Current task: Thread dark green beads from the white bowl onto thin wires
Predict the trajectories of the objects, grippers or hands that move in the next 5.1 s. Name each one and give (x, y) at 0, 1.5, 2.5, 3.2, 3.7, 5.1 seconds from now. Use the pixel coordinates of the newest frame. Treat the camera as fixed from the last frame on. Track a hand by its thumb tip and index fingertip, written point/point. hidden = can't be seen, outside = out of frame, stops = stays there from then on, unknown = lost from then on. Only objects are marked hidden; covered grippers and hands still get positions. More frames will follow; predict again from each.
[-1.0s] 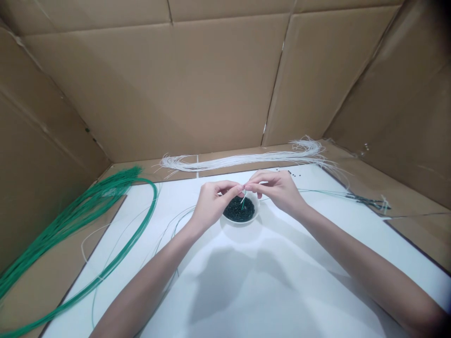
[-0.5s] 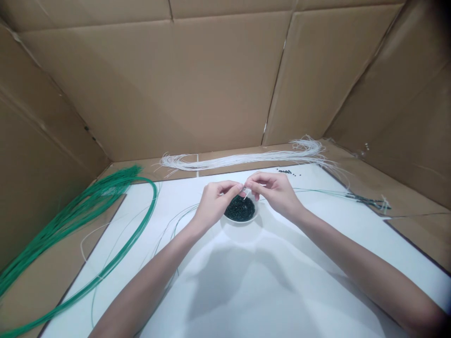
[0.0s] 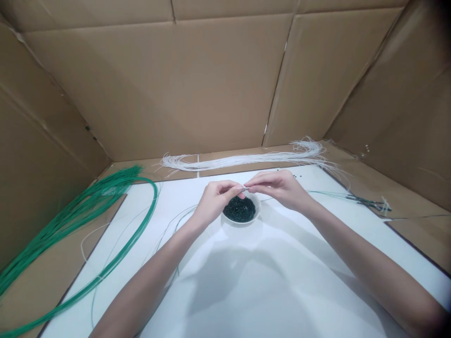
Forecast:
thin green wire with dark green beads: (244, 189) (238, 178) (246, 181) (252, 187) (247, 180) (358, 181)
left hand: (243, 187)/(246, 194) (224, 184)/(223, 188) (233, 181)/(232, 185) (241, 188)/(242, 193) (235, 184)/(236, 190) unknown
right hand: (252, 190)/(245, 188) (256, 174)/(253, 178) (250, 190)/(246, 169) (247, 190)/(243, 168) (262, 182)/(255, 159) (374, 181)/(373, 172)

